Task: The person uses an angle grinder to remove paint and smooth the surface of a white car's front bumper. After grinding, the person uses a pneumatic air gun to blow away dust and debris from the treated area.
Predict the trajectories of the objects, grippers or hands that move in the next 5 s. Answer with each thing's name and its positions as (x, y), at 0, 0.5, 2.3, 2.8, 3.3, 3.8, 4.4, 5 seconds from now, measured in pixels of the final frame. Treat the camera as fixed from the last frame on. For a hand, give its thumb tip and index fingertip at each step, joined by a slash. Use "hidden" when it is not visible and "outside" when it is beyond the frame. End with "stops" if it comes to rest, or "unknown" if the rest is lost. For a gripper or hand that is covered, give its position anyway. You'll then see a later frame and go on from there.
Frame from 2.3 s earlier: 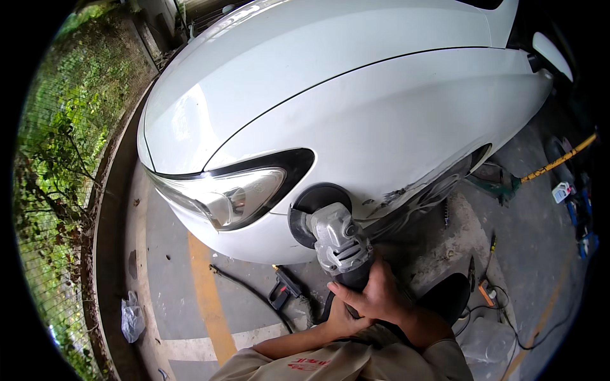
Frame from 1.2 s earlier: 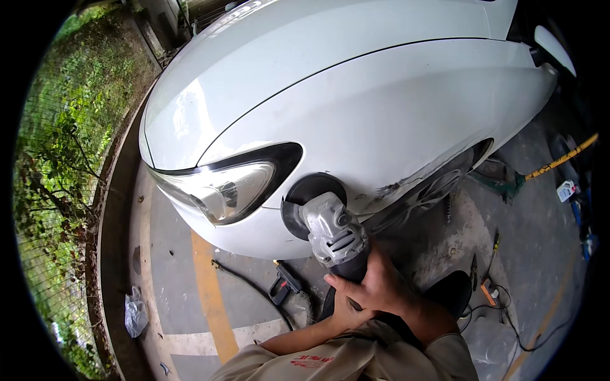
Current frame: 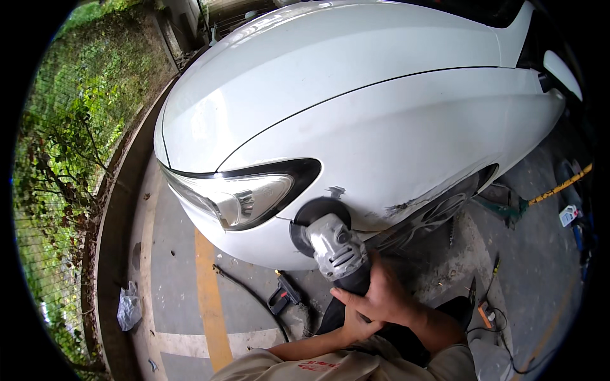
silver and black angle grinder: (339, 257) (335, 259) (357, 252) (340, 259) (356, 257) (352, 255) (341, 257) (350, 262)
left hand: (385, 314)/(378, 293) (386, 315)/(382, 295) (399, 316)/(395, 292) (386, 322)/(385, 305) (390, 321)/(386, 299) (388, 320)/(381, 294) (387, 315)/(381, 297) (391, 315)/(386, 299)
right hand: (336, 293)/(354, 254) (334, 294)/(351, 256) (348, 287)/(371, 249) (334, 296)/(356, 258) (345, 296)/(363, 259) (344, 296)/(359, 258) (339, 296)/(356, 256) (350, 293)/(370, 256)

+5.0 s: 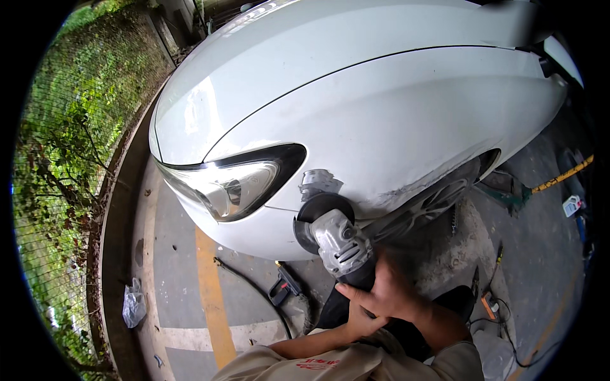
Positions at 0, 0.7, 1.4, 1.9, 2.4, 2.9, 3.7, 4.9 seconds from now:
silver and black angle grinder: (344, 252) (359, 241) (337, 228) (337, 224) (333, 247) (341, 254) (370, 243) (383, 246)
left hand: (389, 307)/(383, 290) (397, 311)/(391, 280) (392, 300)/(383, 268) (392, 301)/(386, 272) (387, 309)/(380, 284) (388, 311)/(381, 293) (402, 312)/(395, 289) (412, 317)/(409, 293)
right hand: (343, 285)/(363, 246) (355, 280)/(375, 241) (336, 272)/(362, 233) (331, 270)/(361, 236) (331, 286)/(353, 249) (341, 290)/(355, 253) (364, 284)/(384, 248) (369, 283)/(398, 248)

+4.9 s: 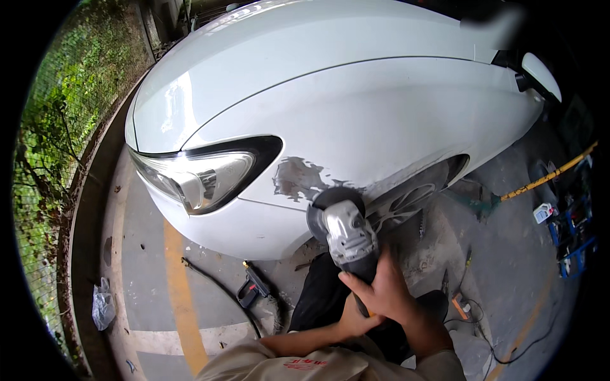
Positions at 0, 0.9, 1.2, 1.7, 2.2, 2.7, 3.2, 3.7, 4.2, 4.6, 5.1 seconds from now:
silver and black angle grinder: (353, 243) (359, 240) (354, 238) (339, 240) (327, 247) (318, 241) (315, 251) (321, 258) (323, 260) (320, 255) (293, 255)
left hand: (384, 313)/(379, 290) (390, 310)/(384, 286) (390, 309)/(383, 282) (381, 309)/(373, 288) (372, 315)/(358, 288) (367, 311)/(353, 285) (363, 318)/(353, 295) (370, 323)/(356, 297) (372, 327)/(356, 298) (368, 322)/(350, 293) (351, 317)/(338, 294)
right hand: (341, 277)/(369, 243) (346, 275)/(371, 239) (343, 274)/(370, 237) (330, 279)/(352, 244) (319, 284)/(337, 251) (313, 281)/(331, 247) (314, 287)/(329, 254) (324, 289)/(339, 257) (327, 289)/(341, 257) (324, 286)/(337, 255) (300, 289)/(315, 257)

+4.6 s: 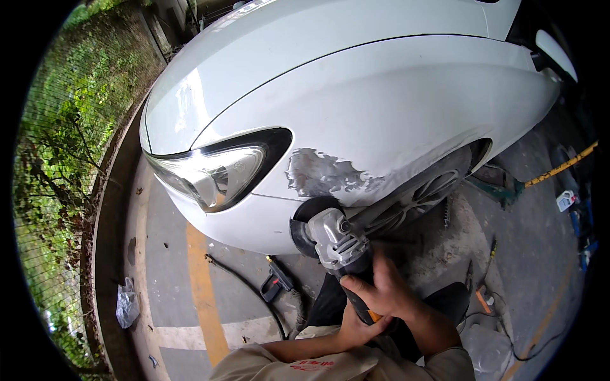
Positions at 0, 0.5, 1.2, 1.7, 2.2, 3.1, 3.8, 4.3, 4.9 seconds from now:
silver and black angle grinder: (341, 249) (314, 249) (347, 247) (351, 251) (364, 248) (373, 241) (358, 248) (365, 255) (364, 250)
left hand: (390, 318)/(372, 288) (373, 313)/(360, 288) (384, 320)/(373, 292) (390, 322)/(382, 297) (402, 322)/(396, 294) (404, 319)/(398, 289) (395, 321)/(389, 294) stops
right hand: (343, 282)/(358, 248) (319, 284)/(335, 251) (344, 285)/(363, 250) (351, 285)/(369, 251) (357, 281)/(384, 246) (367, 274)/(389, 242) (354, 282)/(376, 249) (362, 285)/(381, 255) (362, 284)/(378, 254)

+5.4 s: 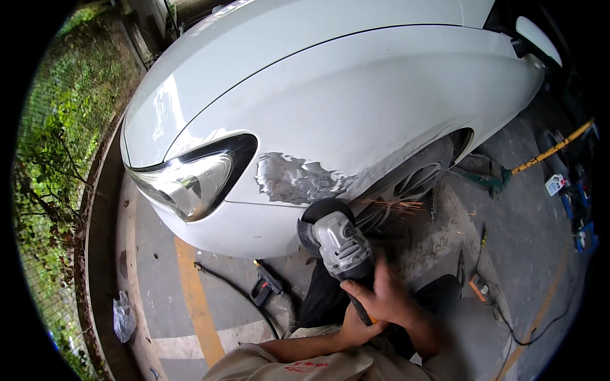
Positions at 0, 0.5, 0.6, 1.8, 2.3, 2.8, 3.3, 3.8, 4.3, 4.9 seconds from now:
silver and black angle grinder: (346, 253) (349, 250) (356, 241) (364, 239) (359, 238) (364, 237) (360, 237) (368, 222) (369, 214) (384, 204)
left hand: (388, 320)/(379, 291) (392, 320)/(384, 293) (394, 318)/(386, 291) (399, 314)/(390, 285) (395, 310)/(386, 280) (398, 312)/(391, 281) (390, 310)/(383, 280) (389, 302)/(384, 274) (392, 298)/(387, 270) (400, 293)/(393, 266)
right hand: (344, 285)/(365, 252) (347, 284)/(366, 252) (350, 276)/(372, 247) (357, 275)/(381, 242) (351, 273)/(376, 240) (357, 270)/(384, 237) (359, 272)/(377, 241) (365, 260)/(385, 233) (368, 251)/(386, 223) (382, 240)/(398, 217)

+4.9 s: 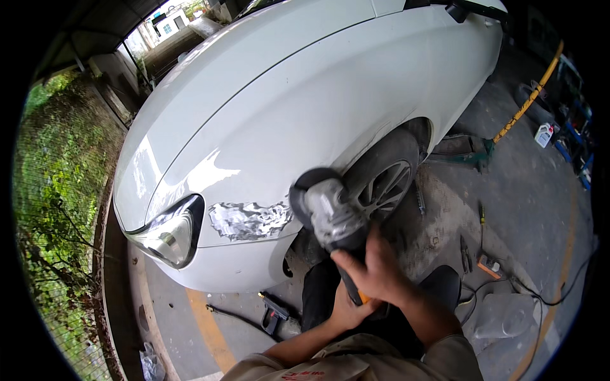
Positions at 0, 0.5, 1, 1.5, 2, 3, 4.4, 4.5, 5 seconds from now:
silver and black angle grinder: (337, 221) (321, 253) (323, 266) (318, 277) (322, 274) (302, 277) (310, 274) (312, 274) (317, 268)
left hand: (379, 300)/(369, 275) (384, 311)/(369, 284) (384, 324)/(373, 302) (380, 328)/(368, 307) (380, 327)/(367, 306) (368, 328)/(345, 306) (369, 329)/(347, 304) (370, 331)/(346, 303) (370, 330)/(354, 302)
right hand: (331, 258)/(350, 231) (324, 286)/(336, 247) (319, 298)/(331, 266) (312, 307)/(325, 277) (310, 308)/(329, 275) (297, 308)/(305, 276) (306, 304)/(312, 279) (308, 305)/(314, 279) (314, 300)/(325, 266)

